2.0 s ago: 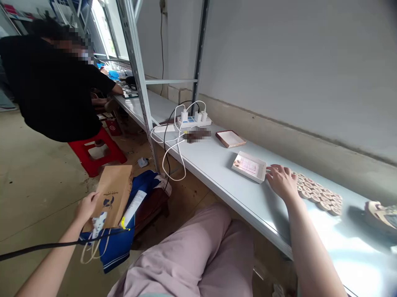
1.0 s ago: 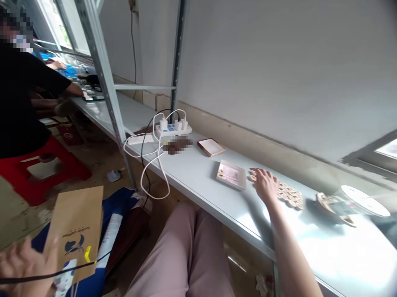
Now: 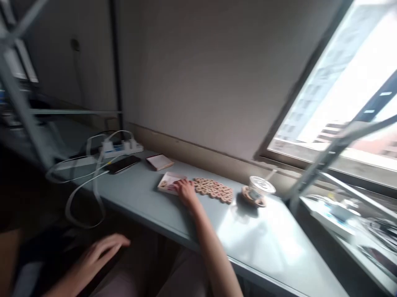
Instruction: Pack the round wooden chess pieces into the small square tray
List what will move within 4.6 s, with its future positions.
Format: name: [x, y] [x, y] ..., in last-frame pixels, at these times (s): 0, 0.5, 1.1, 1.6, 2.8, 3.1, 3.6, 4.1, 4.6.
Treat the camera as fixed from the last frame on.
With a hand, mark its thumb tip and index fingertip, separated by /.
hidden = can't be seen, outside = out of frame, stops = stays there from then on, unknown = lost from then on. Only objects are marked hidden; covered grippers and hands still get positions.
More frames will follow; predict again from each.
left hand: [110, 252]/[120, 238] outside [117, 251]/[125, 236] [167, 167]/[170, 166] [168, 173]/[170, 174] [164, 173]/[167, 173] [164, 173]/[167, 173] [166, 174]/[169, 175] [166, 174]/[169, 175]
right hand: [173, 184]/[172, 184] [173, 183]/[173, 182] [180, 182]/[173, 179] [168, 179]/[169, 177] [165, 189]/[164, 186] [181, 180]/[183, 179] [191, 185]/[190, 183] [172, 186]/[168, 181] [174, 180]/[175, 182]

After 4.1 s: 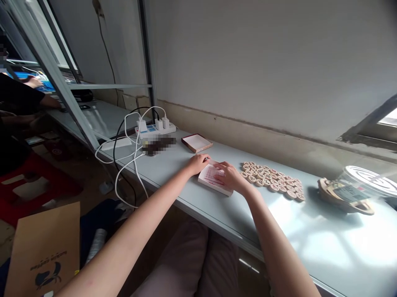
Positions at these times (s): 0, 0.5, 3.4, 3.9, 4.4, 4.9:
right hand: [218, 175]/[212, 168] [223, 168]/[223, 171] unknown

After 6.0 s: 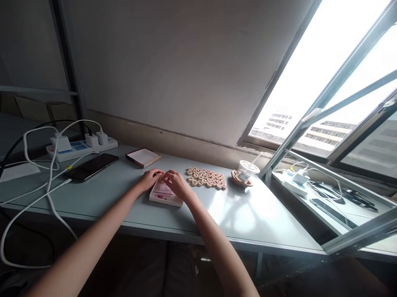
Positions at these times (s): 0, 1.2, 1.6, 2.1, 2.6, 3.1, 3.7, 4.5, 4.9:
round wooden chess piece: hidden [189, 178] [168, 181] stops
round wooden chess piece: hidden hidden hidden [192, 176] [180, 181] [176, 185] [172, 183] stops
round wooden chess piece: hidden hidden hidden hidden hidden hidden hidden [188, 178] [179, 182]
left hand: [162, 174]/[165, 175] [165, 180]/[166, 178] [166, 178]/[167, 178] [170, 183]/[168, 180] [170, 184]/[169, 181] [170, 184]/[169, 181] [166, 182]/[167, 180] [164, 178]/[165, 179] [161, 176]/[162, 177]
right hand: [165, 179]/[163, 180] [191, 178]/[190, 177] [172, 182]/[171, 181] [189, 178]/[188, 176] [181, 180]/[181, 178] [177, 186]/[179, 185] [191, 175]/[189, 173] [188, 178]/[187, 175] [179, 182]/[179, 180]

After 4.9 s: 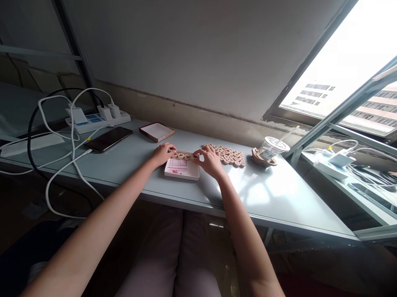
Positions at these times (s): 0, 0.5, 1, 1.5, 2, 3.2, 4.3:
round wooden chess piece: hidden hidden [217, 162] [177, 159] hidden hidden hidden
round wooden chess piece: hidden hidden hidden hidden [213, 156] [181, 161] [181, 161]
round wooden chess piece: hidden hidden hidden hidden hidden [213, 157] [189, 161]
left hand: [175, 151]/[176, 152] [176, 151]/[176, 153] [176, 151]/[177, 153] [178, 150]/[181, 153] [178, 159]/[181, 152] stops
right hand: [195, 158]/[194, 155] [203, 154]/[202, 155] [216, 163]/[214, 159] [179, 157]/[178, 156] [212, 157]/[210, 151] [215, 159]/[212, 155] [188, 162]/[189, 158]

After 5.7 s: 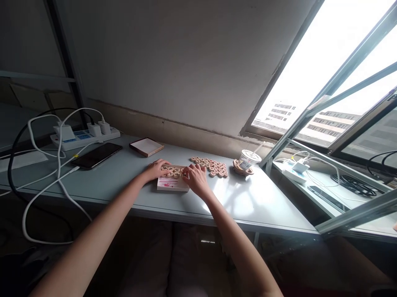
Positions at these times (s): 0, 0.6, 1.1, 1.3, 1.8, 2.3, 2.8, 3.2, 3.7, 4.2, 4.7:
round wooden chess piece: hidden [212, 175] [198, 174] [196, 180] [163, 177] stops
round wooden chess piece: hidden hidden hidden hidden hidden hidden [195, 169] [172, 178] hidden hidden hidden
round wooden chess piece: hidden hidden hidden hidden hidden hidden hidden hidden hidden [196, 175] [177, 179]
right hand: [183, 175]/[183, 173] [211, 178]/[212, 168] [199, 175]/[197, 174] [194, 181]/[195, 178] [159, 180]/[162, 176] [187, 159]/[186, 153] [194, 170]/[192, 168] [171, 182]/[169, 179] [182, 166]/[180, 166] [195, 173]/[192, 171] [177, 179]/[176, 180]

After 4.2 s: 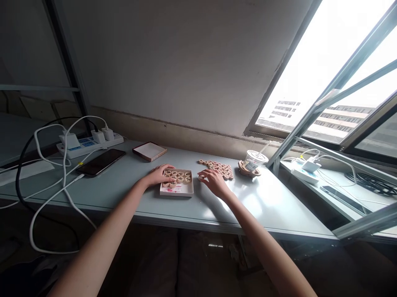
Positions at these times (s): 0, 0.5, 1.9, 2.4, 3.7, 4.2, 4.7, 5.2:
small square tray: [177, 183] [175, 183] [176, 183] [176, 183] [175, 183] [182, 171] stops
round wooden chess piece: [201, 178] [181, 183] [180, 185] [180, 185] [180, 185] hidden hidden hidden
round wooden chess piece: hidden hidden hidden hidden [208, 178] [188, 166] [177, 174] [177, 172]
left hand: [174, 180]/[175, 169] [175, 179]/[175, 169] [174, 175]/[175, 169] [174, 175]/[175, 169] [172, 168]/[171, 169] [176, 159]/[176, 160] [173, 160]/[176, 159] [173, 160]/[176, 159]
right hand: [200, 176]/[197, 174] [181, 184]/[180, 184] [189, 181]/[190, 174] [188, 189]/[186, 186] [207, 178]/[207, 175] [187, 169]/[186, 167] [177, 175]/[176, 174] [177, 171]/[175, 171]

